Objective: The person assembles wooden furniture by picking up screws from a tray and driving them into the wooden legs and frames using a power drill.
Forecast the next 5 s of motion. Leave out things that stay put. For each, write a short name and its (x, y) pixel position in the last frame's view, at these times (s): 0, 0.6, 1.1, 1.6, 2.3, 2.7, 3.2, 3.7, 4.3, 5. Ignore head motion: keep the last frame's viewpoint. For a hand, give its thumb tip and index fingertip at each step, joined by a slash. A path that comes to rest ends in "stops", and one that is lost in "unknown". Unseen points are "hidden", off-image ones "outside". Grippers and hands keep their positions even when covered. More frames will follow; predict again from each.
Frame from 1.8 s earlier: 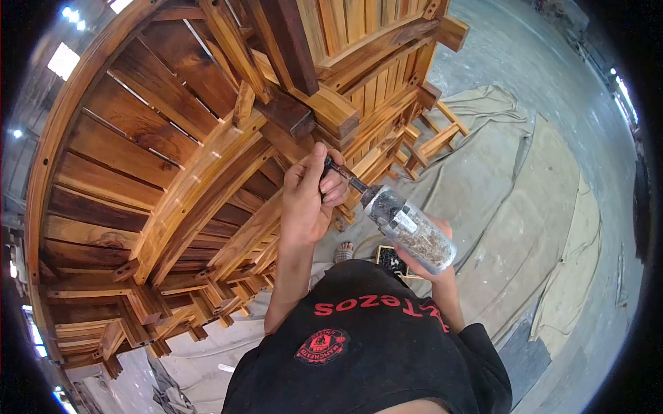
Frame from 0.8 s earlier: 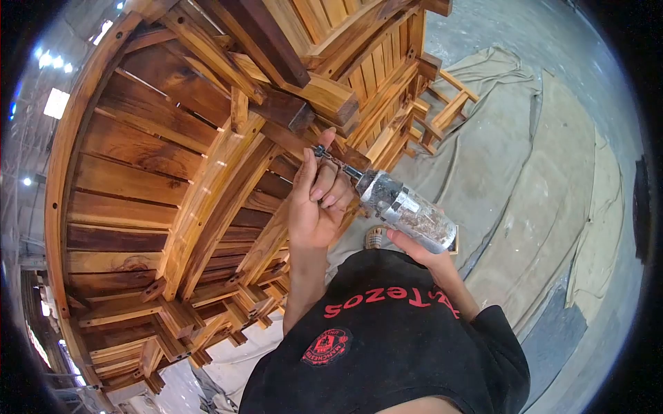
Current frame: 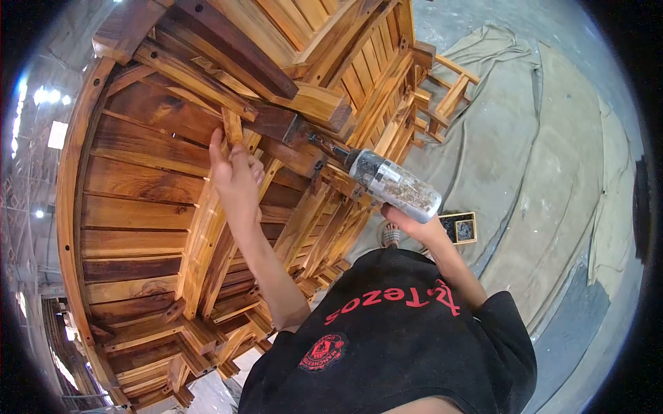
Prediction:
silver pneumatic drill: (394, 185) (390, 181) (390, 181) (389, 179) (394, 170) (392, 168) (389, 168) (387, 165) (413, 192) (424, 224)
black foot pad with screw: (310, 137) (306, 134) (305, 136) (304, 136) (300, 135) stops
handful of black foot pads and screws: hidden hidden hidden hidden hidden hidden hidden hidden (286, 242) (341, 248)
left hand: (240, 148)/(229, 132) (246, 136)/(231, 126) (246, 135)/(232, 125) (248, 134)/(233, 126) (252, 137)/(234, 126) (248, 140)/(227, 128) (248, 138)/(229, 129) (248, 136)/(231, 127) (270, 215)/(281, 204) (329, 231)/(341, 222)
right hand: (384, 217)/(385, 192) (381, 212)/(383, 185) (380, 212)/(384, 184) (380, 212)/(385, 180) (389, 202)/(380, 185) (388, 199)/(380, 183) (384, 198)/(378, 183) (383, 199)/(374, 179) (403, 220)/(399, 209) (415, 252)/(411, 237)

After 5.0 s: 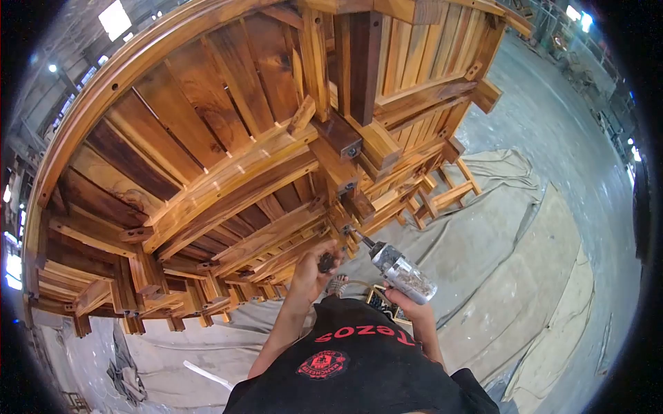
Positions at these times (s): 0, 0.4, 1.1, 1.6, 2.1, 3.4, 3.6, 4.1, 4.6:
silver pneumatic drill: (403, 273) (412, 287) (405, 293) (402, 293) (407, 285) (393, 292) (393, 291) (394, 291) (400, 288)
black foot pad with screw: hidden hidden hidden hidden hidden (331, 235) (333, 237) (338, 237) (350, 235)
handful of black foot pads and screws: (325, 263) (340, 258) (338, 258) (338, 260) (354, 260) (326, 252) (326, 253) (329, 255) (340, 255)
left hand: (323, 244)/(337, 241) (339, 238)/(346, 242) (339, 236)/(347, 241) (346, 232)/(354, 241) (357, 230)/(370, 231) (323, 224)/(336, 231) (325, 223)/(336, 234) (330, 223)/(340, 236) (344, 222)/(352, 234)
right hand: (386, 293)/(388, 280) (392, 303)/(393, 293) (388, 310)/(392, 298) (386, 310)/(389, 297) (385, 302)/(389, 287) (378, 307)/(380, 294) (379, 308)/(380, 294) (379, 308)/(382, 293) (387, 304)/(390, 289)

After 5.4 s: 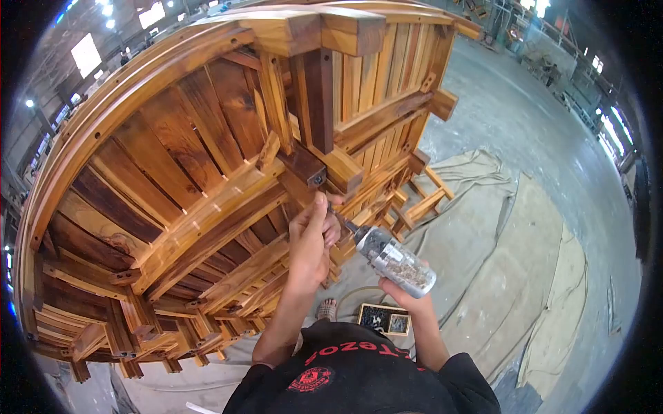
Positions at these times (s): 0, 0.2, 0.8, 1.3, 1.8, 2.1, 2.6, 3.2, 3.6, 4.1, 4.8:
silver pneumatic drill: (397, 262) (412, 224) (432, 118) (435, 113) (436, 111) (438, 108) (447, 87) (446, 84) (440, 84) stops
black foot pad with screw: (326, 177) (327, 150) (322, 41) (321, 39) (322, 37) (319, 37) (316, 36) (313, 34) stops
handful of black foot pads and screws: (318, 220) (317, 197) (309, 96) (310, 98) (306, 100) hidden hidden hidden hidden hidden hidden
left hand: (321, 197)/(339, 204) (309, 146)/(341, 144) (302, 49)/(332, 32) (304, 50)/(330, 31) (304, 48)/(329, 31) (299, 65)/(321, 49) (255, 63)/(233, 55) (255, 63)/(238, 57) (256, 63)/(238, 57) (257, 68)/(235, 58) (257, 69)/(237, 59)
right hand: (380, 283)/(383, 267) (386, 255)/(391, 231) (397, 173)/(399, 133) (399, 167)/(401, 125) (403, 165)/(407, 123) (405, 163)/(405, 128) (429, 149)/(423, 107) (426, 142)/(421, 112) (424, 146)/(416, 111) (415, 138)/(411, 110) (417, 135)/(411, 106)

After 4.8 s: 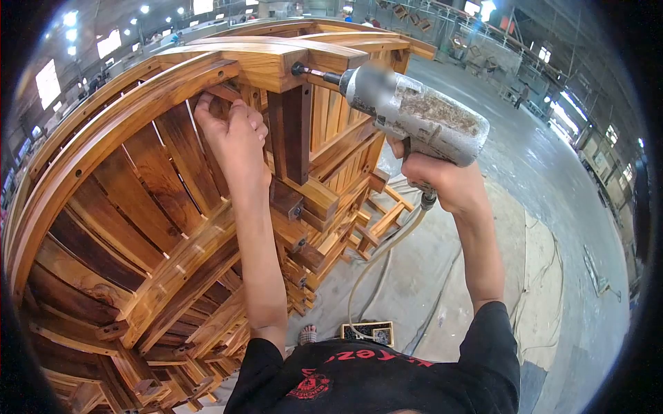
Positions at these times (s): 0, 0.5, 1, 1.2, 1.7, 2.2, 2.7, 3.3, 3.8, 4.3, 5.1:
silver pneumatic drill: (418, 116) (419, 150) (391, 288) (383, 321) (364, 374) outside outside outside outside outside outside
handful of black foot pads and screws: hidden hidden (317, 340) (319, 350) (295, 379) outside outside outside outside outside outside
left hand: (244, 103)/(220, 92) (228, 128)/(220, 114) (311, 324)/(319, 322) (316, 336)/(325, 333) (286, 361)/(294, 364) outside outside outside outside outside outside
right hand: (405, 163)/(398, 137) (402, 196)/(398, 163) (383, 314)/(379, 300) (377, 343)/(374, 329) (358, 395)/(354, 380) outside outside outside outside outside outside

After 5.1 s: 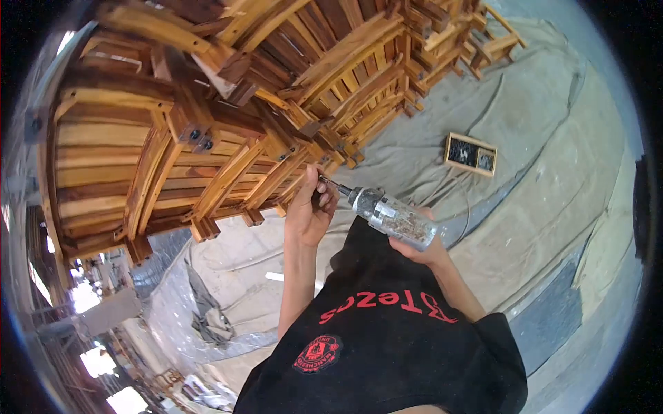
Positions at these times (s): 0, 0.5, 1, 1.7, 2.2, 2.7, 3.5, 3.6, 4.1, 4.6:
silver pneumatic drill: (395, 218) (355, 199) (339, 178) (333, 177) (337, 175) (341, 173) (343, 168) stops
black foot pad with screw: (320, 177) (326, 152) (323, 136) (321, 136) (323, 135) stops
handful of black foot pads and screws: (316, 198) (314, 164) (313, 154) (316, 155) (313, 156) hidden hidden hidden hidden hidden
left hand: (307, 167)/(321, 172) (318, 144)/(326, 151) (316, 139)/(323, 138) (321, 139)/(325, 136) (318, 142)/(323, 139) (278, 107)/(267, 94) (279, 109)/(270, 97) (279, 109)/(271, 97) (279, 108)/(271, 97) (280, 141)/(285, 135)
right hand: (389, 243)/(398, 212) (349, 215)/(355, 202) (330, 191)/(340, 179) (324, 192)/(340, 179) (328, 189)/(340, 177) (333, 188)/(341, 177) (336, 182)/(341, 172) stops

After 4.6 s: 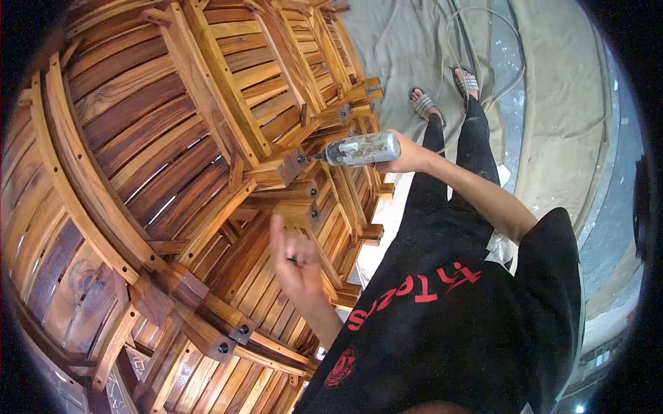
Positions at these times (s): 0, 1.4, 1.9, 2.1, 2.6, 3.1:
silver pneumatic drill: (362, 150) (408, 204) (411, 159) (408, 151) (401, 146) (403, 141)
left hand: (278, 234)/(277, 219) (277, 239)/(293, 236) (240, 226)/(263, 224) (217, 222)/(246, 214) (246, 213)/(256, 187) (257, 203)/(265, 183)
right hand: (378, 169)/(367, 158) (430, 235)/(407, 215) (427, 206)/(402, 186) (421, 201)/(397, 179) (407, 203)/(385, 178) (416, 196)/(385, 163)

